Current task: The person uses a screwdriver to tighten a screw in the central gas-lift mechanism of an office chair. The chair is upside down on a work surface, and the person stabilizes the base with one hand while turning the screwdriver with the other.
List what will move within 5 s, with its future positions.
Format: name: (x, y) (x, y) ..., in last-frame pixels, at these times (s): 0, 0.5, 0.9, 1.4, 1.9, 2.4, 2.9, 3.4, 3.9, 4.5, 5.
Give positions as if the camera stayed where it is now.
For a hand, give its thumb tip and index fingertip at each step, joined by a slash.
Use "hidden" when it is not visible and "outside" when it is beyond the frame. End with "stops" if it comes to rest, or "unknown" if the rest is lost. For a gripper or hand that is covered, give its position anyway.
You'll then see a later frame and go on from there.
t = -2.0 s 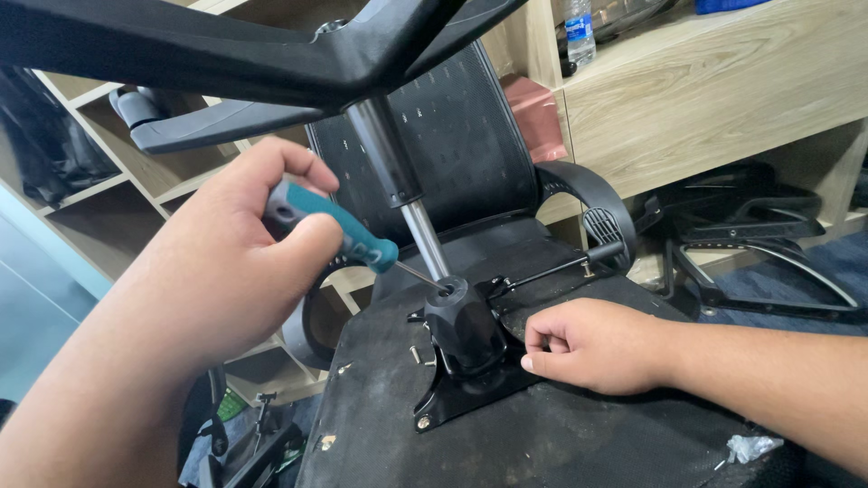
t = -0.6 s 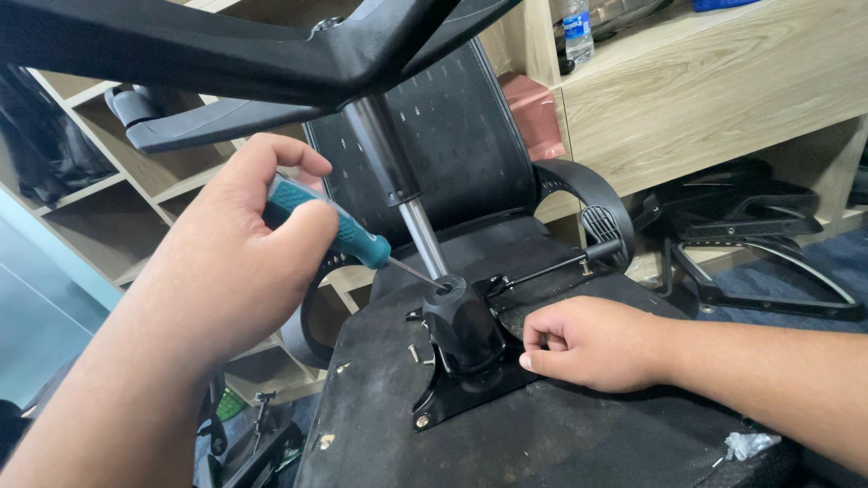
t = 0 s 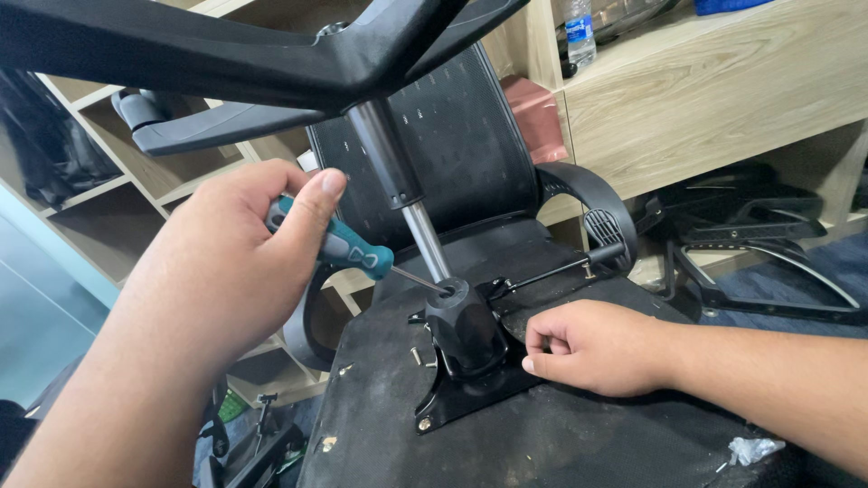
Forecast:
teal and gray screwdriver: (350, 245) (352, 245) (354, 245) (357, 244) (364, 232) (361, 234) (359, 236) (352, 247) (350, 238) (383, 210) (384, 206)
left hand: (322, 205)/(310, 225) (326, 207)/(317, 223) (332, 205)/(332, 204) (332, 207)/(330, 201) (336, 223)/(336, 180) (336, 216)/(342, 183) (334, 206)/(340, 192) (323, 197)/(316, 224) (319, 199)/(310, 196) (355, 145)/(338, 144) (361, 146)/(343, 139)
right hand: (529, 371)/(543, 369) (529, 371)/(544, 371) (530, 372)/(545, 370) (530, 371)/(544, 369) (529, 371)/(543, 370) (529, 371)/(543, 370) (530, 372)/(544, 369) (529, 370)/(543, 370) (518, 376)/(527, 368) outside/(240, 432) outside

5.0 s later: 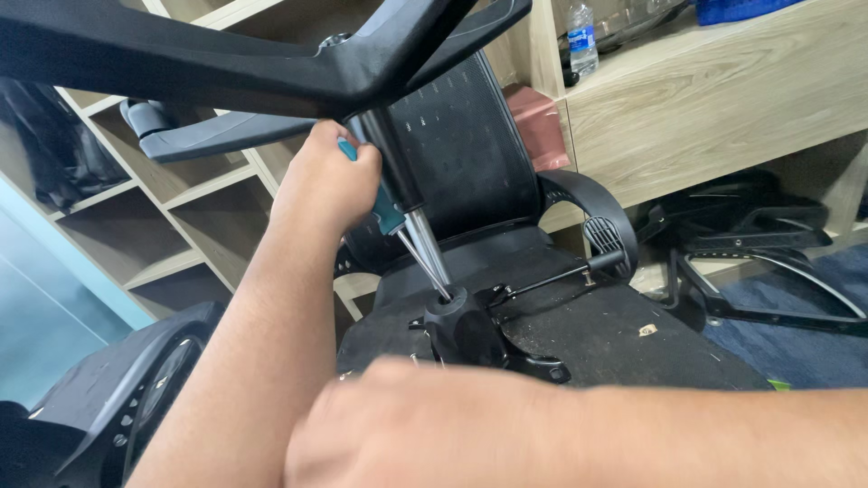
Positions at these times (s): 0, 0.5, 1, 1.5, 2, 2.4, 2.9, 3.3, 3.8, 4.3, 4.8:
teal and gray screwdriver: (388, 211) (413, 178) (488, 195) (483, 197) (494, 200) (484, 196) (493, 206) (487, 200) stops
left hand: (366, 152)/(348, 145) (429, 130)/(400, 104) (493, 248)/(494, 209) (457, 295)/(466, 277) (456, 298)/(469, 279) (455, 300)/(465, 279) (455, 300)/(465, 279) (456, 297)/(466, 275) (465, 300)/(468, 275) unknown
right hand: outside (434, 145)/(407, 30) (481, 169)/(467, 106) (486, 152)/(483, 128) (480, 156)/(500, 150) (486, 138)/(493, 139) (498, 157)/(525, 156) (462, 149)/(477, 124) (456, 152)/(482, 140) (470, 164)/(475, 139) (481, 169)/(488, 154)

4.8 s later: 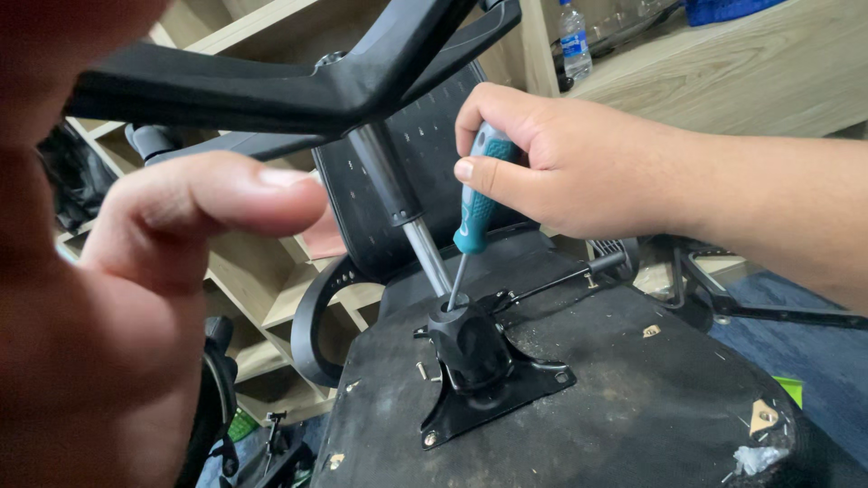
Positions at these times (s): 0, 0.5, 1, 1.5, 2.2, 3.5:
teal and gray screwdriver: (476, 214) (461, 238) (474, 206) (462, 208) (489, 215) (474, 211)
left hand: (45, 116)/(172, 56) (126, 149)/(240, 203) (158, 165)/(260, 149) (291, 143)/(332, 58) (314, 283)/(313, 63) (459, 296)/(476, 280)
right hand: (475, 182)/(481, 167) (459, 204)/(466, 183) (463, 166)/(473, 146) (460, 170)/(474, 149) (466, 176)/(479, 152) (466, 165)/(479, 159)

